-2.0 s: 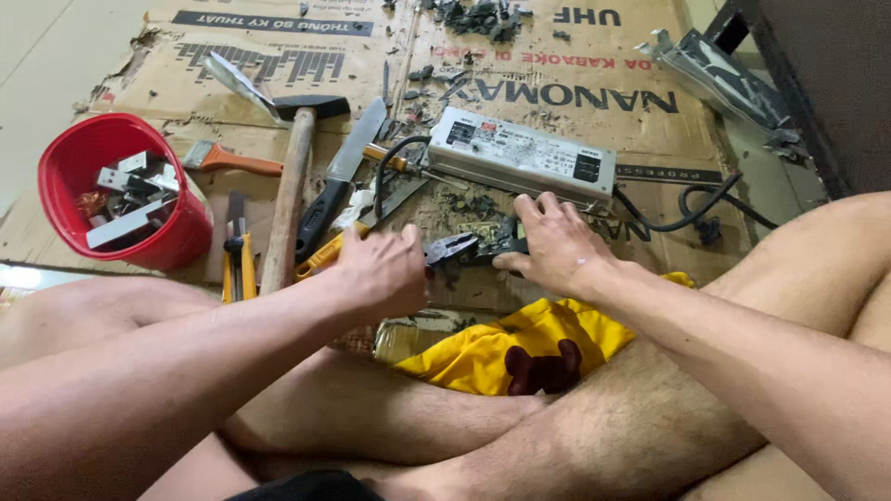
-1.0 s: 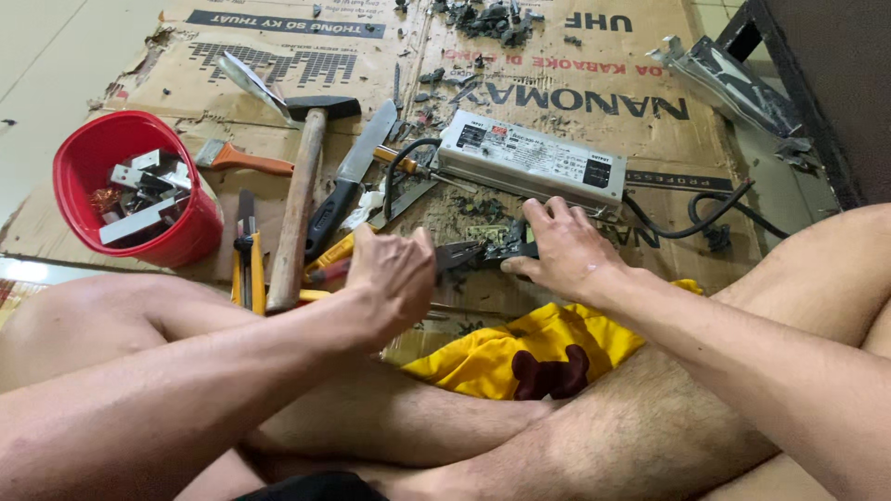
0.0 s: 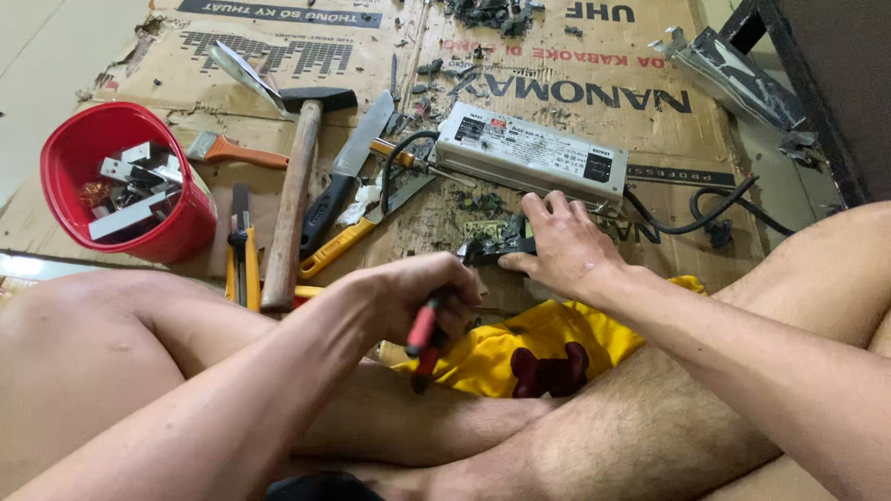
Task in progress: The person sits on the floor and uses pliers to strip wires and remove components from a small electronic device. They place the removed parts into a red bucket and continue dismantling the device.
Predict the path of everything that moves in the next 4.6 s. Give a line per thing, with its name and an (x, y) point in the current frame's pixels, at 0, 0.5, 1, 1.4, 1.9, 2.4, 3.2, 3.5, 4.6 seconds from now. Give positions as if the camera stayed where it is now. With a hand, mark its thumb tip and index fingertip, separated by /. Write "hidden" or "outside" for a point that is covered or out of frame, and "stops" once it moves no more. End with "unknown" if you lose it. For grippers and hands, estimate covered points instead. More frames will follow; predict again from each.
red and black handled pliers: (443, 303) (416, 294) (380, 267) (381, 264) (381, 264) (392, 262) (402, 260) (396, 262) (428, 288)
left hand: (475, 305)/(463, 292) (454, 307)/(429, 318) (394, 285)/(377, 254) (396, 280)/(378, 249) (390, 294)/(366, 258) (402, 279)/(385, 267) (389, 282)/(395, 263) (393, 277)/(391, 245) (456, 286)/(445, 298)
right hand: (502, 261)/(528, 222) (503, 263)/(528, 221) (479, 238)/(489, 238) (482, 239)/(489, 240) (473, 286)/(477, 228) (489, 269)/(484, 230) (502, 266)/(486, 233) (499, 278)/(508, 219) (512, 253)/(527, 222)

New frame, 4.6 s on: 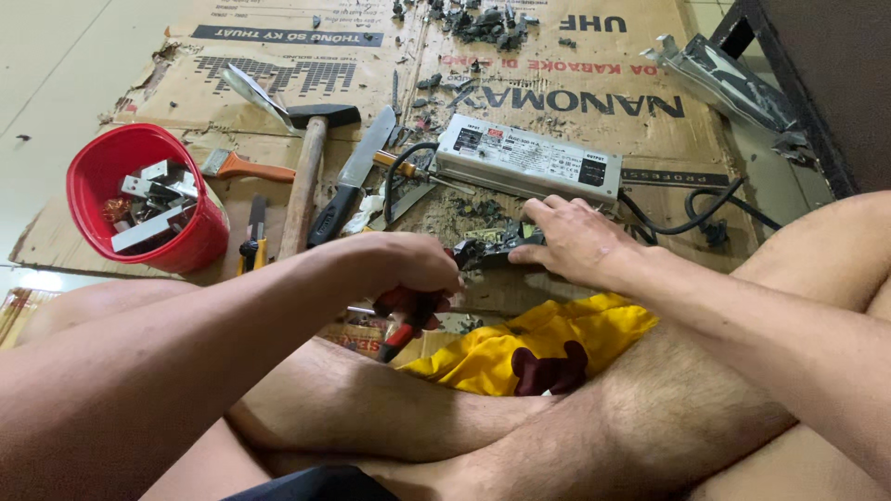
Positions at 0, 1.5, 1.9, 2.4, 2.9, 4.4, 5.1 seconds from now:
red and black handled pliers: (429, 289) (428, 291) (417, 263) (428, 270) (425, 267) (379, 246) (410, 290)
left hand: (455, 287)/(446, 299) (466, 301)/(447, 303) (414, 275)/(415, 260) (422, 296)/(417, 283) (416, 276)/(420, 271) (398, 253)/(398, 263) (422, 286)/(420, 284)
right hand: (509, 254)/(525, 224) (509, 256)/(527, 225) (508, 263)/(525, 226) (510, 263)/(527, 224) (512, 263)/(526, 227) (509, 262)/(528, 225) (464, 239)/(473, 233)

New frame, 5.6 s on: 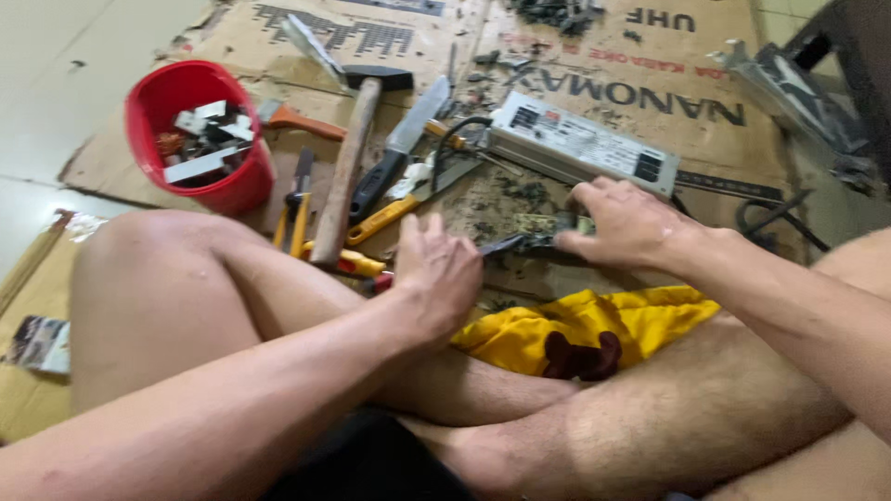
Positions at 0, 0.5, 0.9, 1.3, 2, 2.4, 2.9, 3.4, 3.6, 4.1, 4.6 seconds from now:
red and black handled pliers: (452, 260) (464, 238) (460, 237) (465, 233) (477, 268) (463, 253) (438, 235) (446, 235) (451, 243) (456, 250) (453, 250)
left hand: (464, 266)/(451, 263) (473, 257)/(452, 232) (467, 253)/(442, 234) (468, 244)/(449, 232) (513, 272)/(500, 288) (488, 264)/(472, 278) (453, 257)/(434, 247) (443, 241)/(439, 230) (454, 240)/(444, 241) (457, 244)/(450, 252) (466, 247)/(447, 261)
right hand: (556, 241)/(573, 214) (563, 253)/(583, 219) (564, 254)/(583, 220) (562, 254)/(582, 222) (563, 252)/(584, 218) (558, 249)/(575, 215) (521, 253)/(522, 220) (522, 254)/(528, 219) (521, 254)/(529, 219) (522, 240)/(533, 231) (534, 230)/(531, 223)

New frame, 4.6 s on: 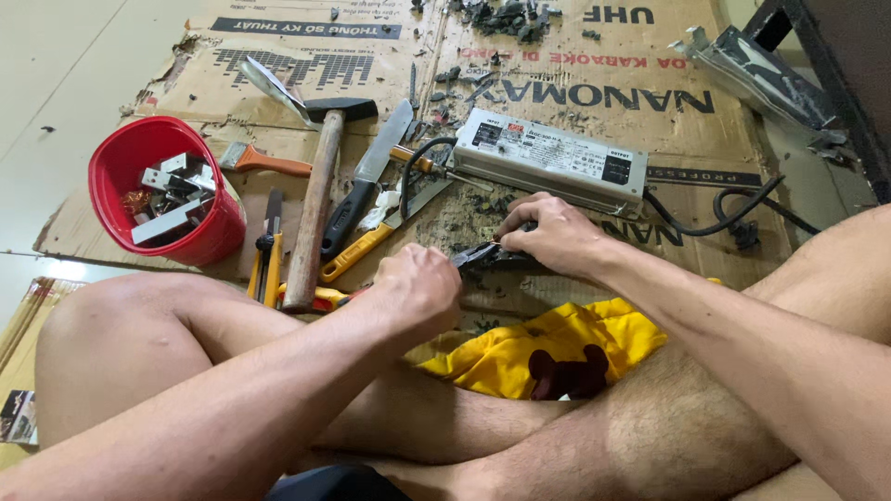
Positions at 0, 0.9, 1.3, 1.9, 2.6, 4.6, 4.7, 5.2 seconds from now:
red and black handled pliers: (432, 273) (431, 271) (434, 263) (437, 260) (454, 262) (473, 281) stops
left hand: (443, 269)/(427, 283) (448, 277)/(426, 277) (454, 276)/(433, 259) (467, 280)/(449, 258) (464, 280)/(452, 289) (504, 279)/(500, 286) (508, 274)/(502, 284) (497, 284)/(490, 284)
right hand: (504, 248)/(503, 240) (515, 236)/(500, 234) (517, 237)/(502, 233) (518, 238)/(506, 231) (520, 250)/(520, 220) (534, 257)/(537, 213) stops

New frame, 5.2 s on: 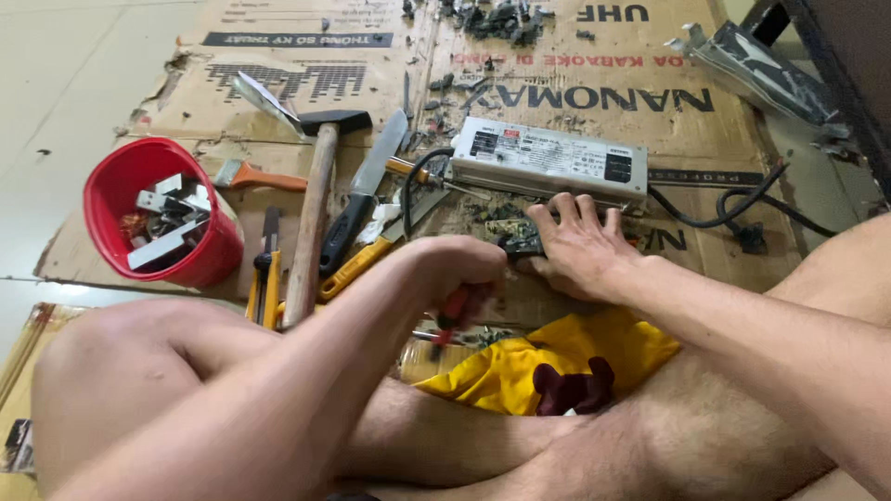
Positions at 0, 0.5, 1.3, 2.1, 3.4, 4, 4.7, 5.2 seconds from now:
red and black handled pliers: (469, 285) (510, 211) (438, 292) (404, 290) stops
small copper wire coil component: hidden hidden (508, 256) (480, 298) (472, 318) (471, 305) (474, 291) (473, 293)
left hand: (495, 294)/(488, 294) (510, 214)/(495, 217) (449, 314)/(441, 276) (473, 303)/(477, 293) (468, 326)/(470, 327) (468, 310)/(474, 305) (469, 290)/(482, 298) (472, 294)/(481, 290)
right hand: (532, 262)/(535, 218) (526, 270)/(538, 218) (515, 260)/(507, 248) (482, 295)/(476, 312) (470, 332)/(481, 323) (480, 311)/(469, 303) (477, 297)/(478, 293) (481, 295)/(479, 289)

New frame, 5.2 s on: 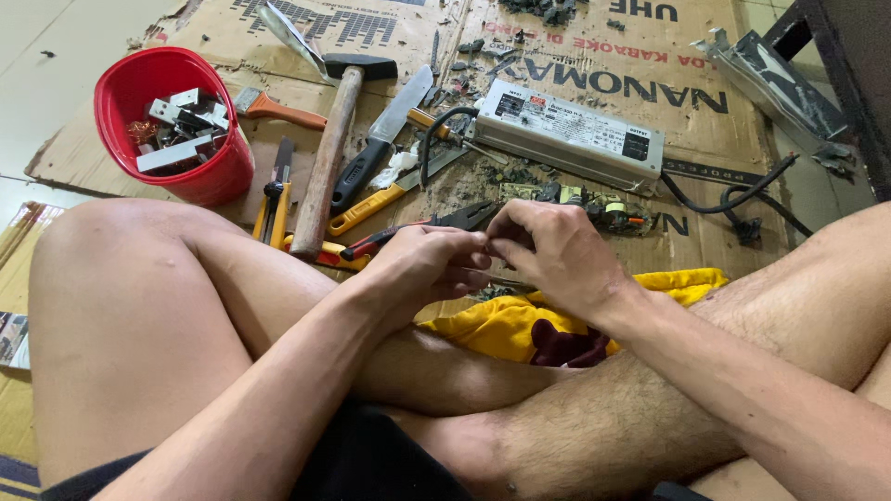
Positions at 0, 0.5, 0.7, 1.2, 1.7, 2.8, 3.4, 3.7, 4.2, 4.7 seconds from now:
red and black handled pliers: (422, 230) (422, 230) (422, 230) (422, 230) (422, 230) (422, 230) (422, 230) (423, 232) (434, 221) (438, 214)
small copper wire coil component: (487, 242) (487, 239) (490, 240) (482, 233) (480, 233) (485, 222) (483, 231) (498, 214) (540, 196) (521, 184)
left hand: (487, 243)/(493, 244) (484, 244)/(488, 241) (492, 247)/(486, 243) (486, 242)/(481, 240) (480, 238)/(478, 241) (494, 234)/(501, 242) (483, 236)/(484, 236) (449, 239)/(429, 210) (443, 235)/(424, 214) (431, 234)/(427, 204)
right hand: (496, 244)/(495, 237) (498, 241)/(495, 233) (498, 245)/(493, 237) (485, 238)/(473, 249) (488, 234)/(479, 254) (489, 225)/(487, 243) (485, 240)/(481, 254) (500, 222)/(492, 231) (549, 188)/(538, 199) (524, 189)/(514, 200)

